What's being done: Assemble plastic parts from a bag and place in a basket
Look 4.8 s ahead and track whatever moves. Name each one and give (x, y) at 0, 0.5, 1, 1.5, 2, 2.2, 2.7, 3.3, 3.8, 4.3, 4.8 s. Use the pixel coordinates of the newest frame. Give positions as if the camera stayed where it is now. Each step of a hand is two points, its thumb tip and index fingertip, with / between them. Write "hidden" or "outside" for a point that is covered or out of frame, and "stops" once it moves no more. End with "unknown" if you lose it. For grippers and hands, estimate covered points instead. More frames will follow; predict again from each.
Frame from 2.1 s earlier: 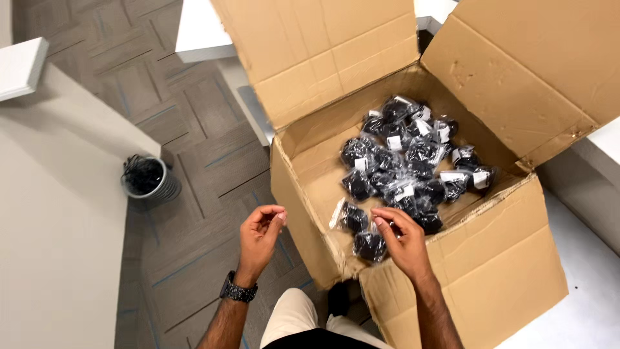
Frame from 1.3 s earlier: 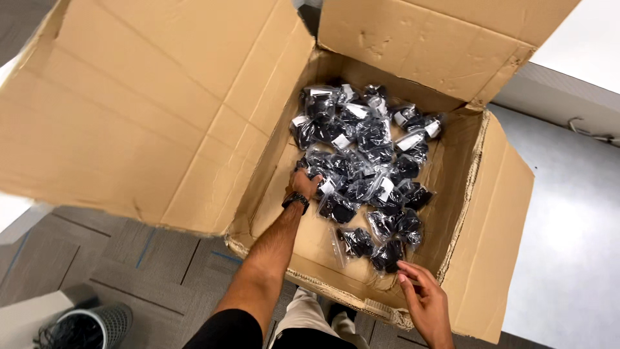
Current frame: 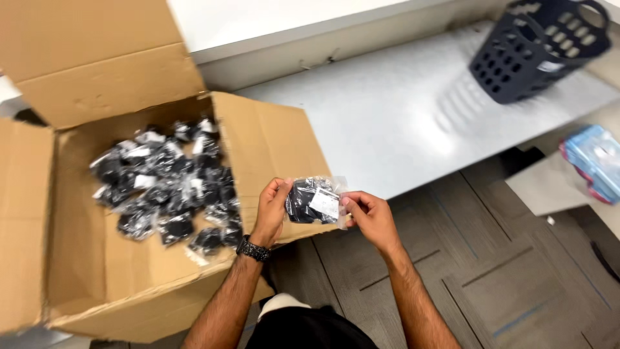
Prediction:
clear plastic zip bag: (316, 201) (406, 176) (458, 112) (472, 81) (481, 65) (476, 72) (483, 67) (470, 75) (457, 78) (465, 77) (439, 97)
black strap with mount plate: (302, 202) (391, 175) (441, 114) (455, 87) (463, 76) (460, 83) hidden hidden hidden (458, 85) (433, 106)
white paper label: (325, 203) (412, 180) (459, 121) (475, 89) (480, 73) (472, 78) hidden hidden hidden (456, 81) (430, 97)
left hand: (289, 177)/(292, 186) (381, 153)/(381, 161) (431, 100)/(430, 108) (442, 71)/(443, 79) (448, 62)/(453, 69) (445, 74)/(442, 78) (475, 65)/(469, 71) (462, 79)/(461, 84) (452, 85)/(451, 91) (450, 83)/(449, 88) (426, 94)/(423, 97)
right hand: (345, 200)/(340, 196) (439, 174)/(432, 172) (490, 111)/(482, 112) (494, 84)/(489, 83) (492, 71)/(486, 68) (483, 73)/(480, 71) (470, 74)/(466, 73) (462, 82)/(457, 80) (454, 87)/(452, 86) (466, 71)/(465, 69) (446, 100)/(436, 97)

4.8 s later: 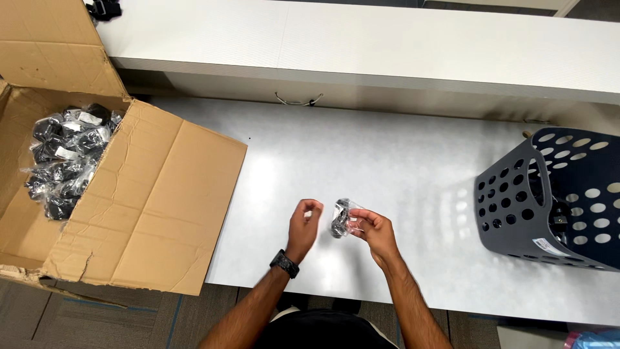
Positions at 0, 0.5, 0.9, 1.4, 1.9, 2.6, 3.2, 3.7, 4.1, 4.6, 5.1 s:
clear plastic zip bag: (342, 218) (343, 229) (340, 222) (334, 227) (334, 235) (320, 235) (306, 222) (320, 222) (310, 217) stops
black strap with mount plate: (339, 222) (336, 231) (332, 222) (329, 228) (327, 237) (324, 235) (339, 219) (374, 214) (344, 225) (335, 240) (331, 234)
small black mount adapter: hidden hidden hidden hidden hidden (374, 226) (374, 226) (374, 226) (374, 226) (368, 226) (375, 211)
white paper label: (338, 210) (341, 224) (351, 223) (351, 224) (360, 237) (357, 246) (354, 255) stops
left hand: (323, 208)/(324, 208) (325, 226)/(327, 226) (325, 219)/(323, 219) (314, 225)/(314, 225) (312, 232)/(309, 236) (302, 236)/(302, 234) (288, 229)/(287, 222) (314, 221)/(306, 210) (341, 217)/(343, 210) (334, 230)/(331, 234) (334, 220)/(332, 222)
right hand: (358, 223)/(351, 212) (356, 229)/(352, 222) (341, 226)/(341, 217) (339, 225)/(338, 224) (354, 240)/(353, 239) (336, 240)/(331, 234) (351, 215)/(348, 212) (399, 217)/(389, 211) (346, 238)/(338, 237) (372, 234)/(369, 225) (381, 207)/(377, 204)

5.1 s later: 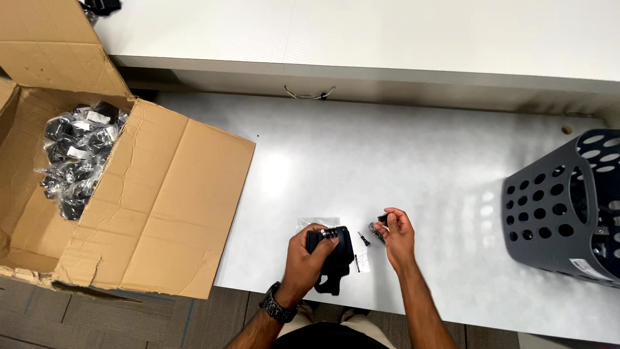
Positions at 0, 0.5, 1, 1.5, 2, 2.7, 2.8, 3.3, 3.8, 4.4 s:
black strap with mount plate: (331, 253) (341, 240) (333, 243) (331, 247) (331, 243) (330, 283) (331, 285) (329, 289) (339, 271) (336, 251)
small black mount adapter: (384, 219) (374, 230) (361, 251) (356, 257) (351, 246) (337, 232) (338, 236) (331, 243) (356, 250) (350, 253)
left hand: (334, 238)/(332, 240) (346, 233)/(338, 246) (341, 240)/(335, 249) (339, 244)/(332, 253) (338, 240)/(333, 245) (346, 241)/(360, 236) (347, 245)/(359, 241) (345, 253)/(355, 256) (351, 245)/(334, 263) (344, 249)/(330, 258)
right hand: (391, 215)/(386, 210) (380, 237)/(380, 221) (362, 260)/(370, 247) (355, 268)/(365, 253) (353, 253)/(357, 243) (334, 262)/(344, 222) (333, 268)/(344, 228) (317, 287)/(336, 244) (362, 258)/(357, 235) (361, 256)/(360, 247)

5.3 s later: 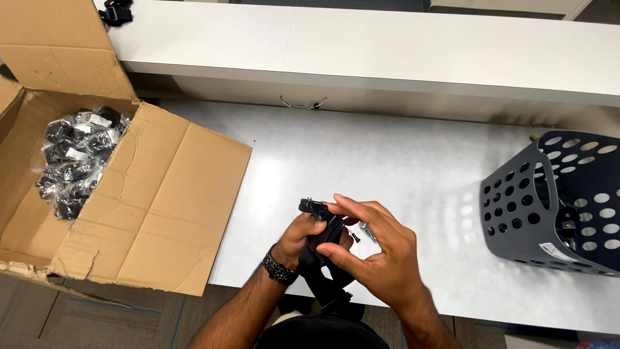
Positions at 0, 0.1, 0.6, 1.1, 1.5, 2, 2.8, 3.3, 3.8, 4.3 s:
black strap with mount plate: (325, 254) (325, 255) (307, 263) (298, 262) (311, 262) (314, 262) (312, 253) (312, 254) (317, 244) (317, 244)
small black mount adapter: (312, 207) (311, 207) (297, 221) (291, 225) (303, 221) (319, 231) (315, 215) (324, 216) (324, 206) (325, 211)
black thumbscrew: (355, 237) (355, 237) (354, 239) (347, 219) (334, 232) (336, 237) (331, 224) (339, 225) (339, 212) (337, 218)
left hand: (330, 228)/(341, 219) (329, 228)/(339, 222) (307, 234)/(304, 242) (287, 230)/(304, 244) (304, 229)/(311, 252) (323, 236)/(320, 245) (319, 223)/(308, 241) (327, 224)/(305, 241) (331, 216)/(316, 231) (332, 218)/(316, 233)
right hand: (318, 246)/(337, 196) (318, 247)/(334, 198) (360, 235)/(357, 235) (349, 224)/(351, 224) (344, 242)/(340, 226) (354, 249)/(342, 231) (344, 235)/(337, 220) (349, 231)/(342, 218) (347, 220)/(341, 208) (345, 219)/(339, 210)

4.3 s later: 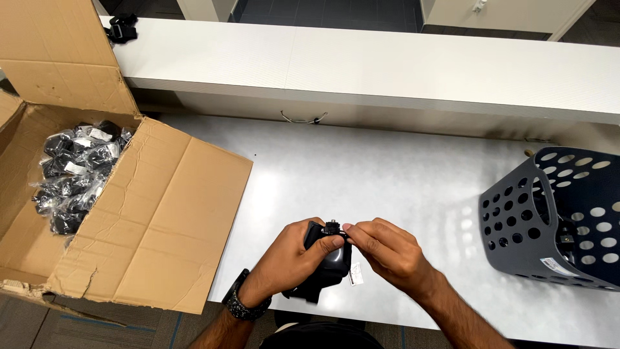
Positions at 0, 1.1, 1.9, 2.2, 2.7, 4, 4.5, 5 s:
small black mount adapter: (332, 228) (339, 217) (340, 220) (342, 214) (346, 215) (346, 216) (349, 220) (355, 221)
black thumbscrew: (346, 235) (354, 225) (350, 227) (358, 224) (366, 226) stops
left hand: (340, 234)/(324, 250) (336, 226)/(333, 225) (338, 231)/(334, 229) (340, 225)/(338, 223) (343, 224)/(341, 219) (343, 227)/(342, 226) (346, 231)/(346, 228) (350, 229)/(349, 226)
right hand: (354, 236)/(348, 227) (357, 229)/(368, 239) (350, 233)/(363, 239) (354, 235)/(357, 233) (374, 219)/(367, 226) (360, 236)/(365, 232) (360, 238)/(367, 239) (366, 229)/(368, 246)

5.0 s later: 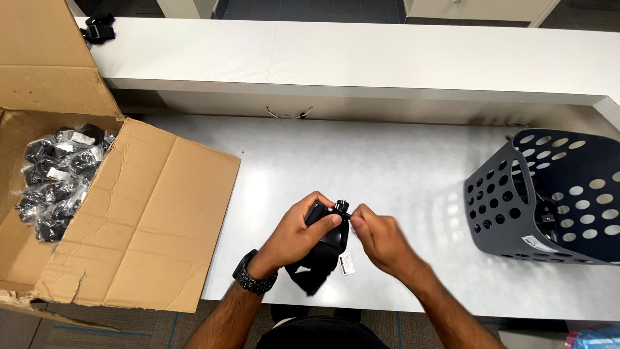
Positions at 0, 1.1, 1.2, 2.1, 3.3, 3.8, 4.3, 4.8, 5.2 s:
black strap with mount plate: (320, 246) (319, 246) (320, 238) (322, 249) (324, 239) (329, 241) (325, 247) (323, 245) (328, 236)
small black mount adapter: (341, 207) (339, 207) (343, 212) (345, 218) (345, 213) (348, 213) (344, 212) (340, 211) (344, 220)
right hand: (352, 215)/(356, 232) (349, 219)/(354, 229) (356, 207)/(358, 234) (351, 224)/(353, 232) (360, 204)/(367, 240) (364, 208)/(370, 237) (355, 228)/(368, 233) (351, 228)/(359, 233) (355, 222)/(351, 240)

